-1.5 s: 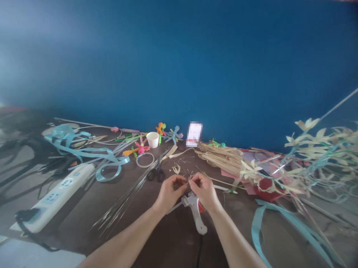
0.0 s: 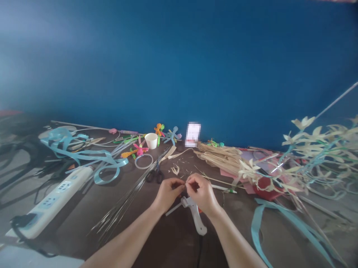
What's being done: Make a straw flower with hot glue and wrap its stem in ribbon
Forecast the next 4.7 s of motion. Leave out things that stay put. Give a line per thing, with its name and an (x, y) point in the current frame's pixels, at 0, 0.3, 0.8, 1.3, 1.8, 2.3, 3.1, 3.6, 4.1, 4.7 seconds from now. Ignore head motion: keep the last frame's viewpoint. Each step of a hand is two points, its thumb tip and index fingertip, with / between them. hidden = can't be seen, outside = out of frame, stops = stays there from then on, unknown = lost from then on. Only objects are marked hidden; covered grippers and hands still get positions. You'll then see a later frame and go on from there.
white hot glue gun: (194, 206) (194, 206) (194, 206) (194, 206) (194, 206) (195, 201) (212, 208) (204, 207) (206, 209) (208, 211)
small straw petal piece: (185, 183) (185, 179) (185, 179) (186, 179) (182, 176) (181, 175) (185, 178) stops
left hand: (186, 187)/(186, 186) (185, 184)/(184, 184) (185, 184)/(185, 185) (186, 186)/(186, 186) (183, 182)/(182, 182) (182, 181)/(181, 180) (184, 183)/(185, 184) (183, 186)/(184, 188) (185, 185)/(185, 186) (185, 186)/(186, 185)
right hand: (190, 185)/(190, 188) (191, 181)/(190, 182) (187, 182)/(186, 182) (188, 183)/(188, 185) (197, 176)/(197, 177) (191, 212)/(203, 204) (207, 215)/(200, 222) (200, 213)/(194, 220) (202, 216)/(198, 221) (202, 220)/(201, 220)

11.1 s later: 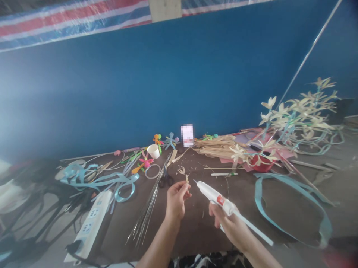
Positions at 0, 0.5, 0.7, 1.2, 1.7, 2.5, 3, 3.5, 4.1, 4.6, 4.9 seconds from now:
white hot glue gun: (217, 199) (211, 199) (212, 199) (212, 199) (211, 200) (213, 198) (212, 204) (212, 208) (213, 208) (213, 211) (213, 211)
right hand: (212, 204)/(211, 211) (210, 206)/(209, 208) (209, 205)/(208, 207) (209, 205)/(208, 209) (209, 205)/(208, 209) (210, 203)/(214, 216) (209, 212)/(211, 216) (208, 215)/(217, 221) (208, 216)/(217, 221) (208, 218)/(220, 225) (207, 219)/(220, 226)

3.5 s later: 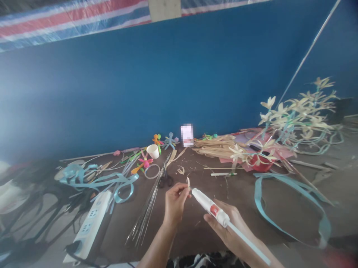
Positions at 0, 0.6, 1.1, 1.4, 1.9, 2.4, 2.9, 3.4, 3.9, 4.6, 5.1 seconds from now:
white hot glue gun: (211, 208) (212, 208) (212, 211) (212, 211) (212, 211) (218, 213) (218, 210) (215, 197) (215, 203) (212, 206) (212, 206)
right hand: (207, 215)/(216, 221) (207, 216)/(216, 221) (207, 218)/(219, 225) (206, 219)/(219, 226) (209, 219)/(214, 224) (209, 219)/(215, 224) (210, 217)/(215, 220) (205, 204)/(215, 212) (209, 213)/(210, 209) (206, 213)/(212, 215) (207, 216)/(213, 216)

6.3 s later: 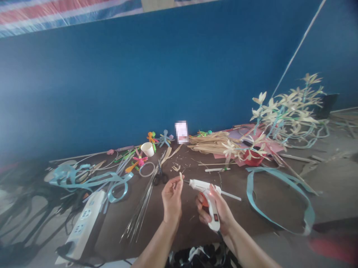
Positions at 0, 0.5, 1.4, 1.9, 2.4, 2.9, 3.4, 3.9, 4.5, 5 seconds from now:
white hot glue gun: (209, 192) (209, 192) (210, 193) (210, 197) (209, 199) (209, 199) (208, 200) (208, 193) (208, 184) (206, 182)
left hand: (181, 182)/(181, 179) (178, 182)/(178, 181) (182, 186)/(183, 187) (181, 185)/(182, 185) (183, 186)/(185, 186) (183, 186)/(184, 186) (184, 187)/(185, 187) (183, 186)/(184, 186) (181, 186)/(180, 185) (179, 187)/(179, 186)
right hand: (212, 185)/(203, 202) (212, 185)/(203, 203) (209, 192)/(202, 205) (201, 203)/(207, 212) (201, 207)/(205, 203) (201, 210)/(207, 200) (200, 210)/(207, 200) unknown

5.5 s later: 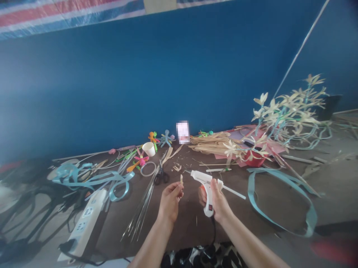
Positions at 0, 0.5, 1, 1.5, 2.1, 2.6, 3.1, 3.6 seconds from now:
white hot glue gun: (207, 183) (206, 186) (202, 193) (200, 197) (200, 200) (200, 200) stops
right hand: (212, 179)/(207, 199) (208, 184)/(206, 201) (202, 195)/(203, 207) (197, 204)/(202, 208) (195, 207)/(205, 212) (194, 208)/(205, 213) stops

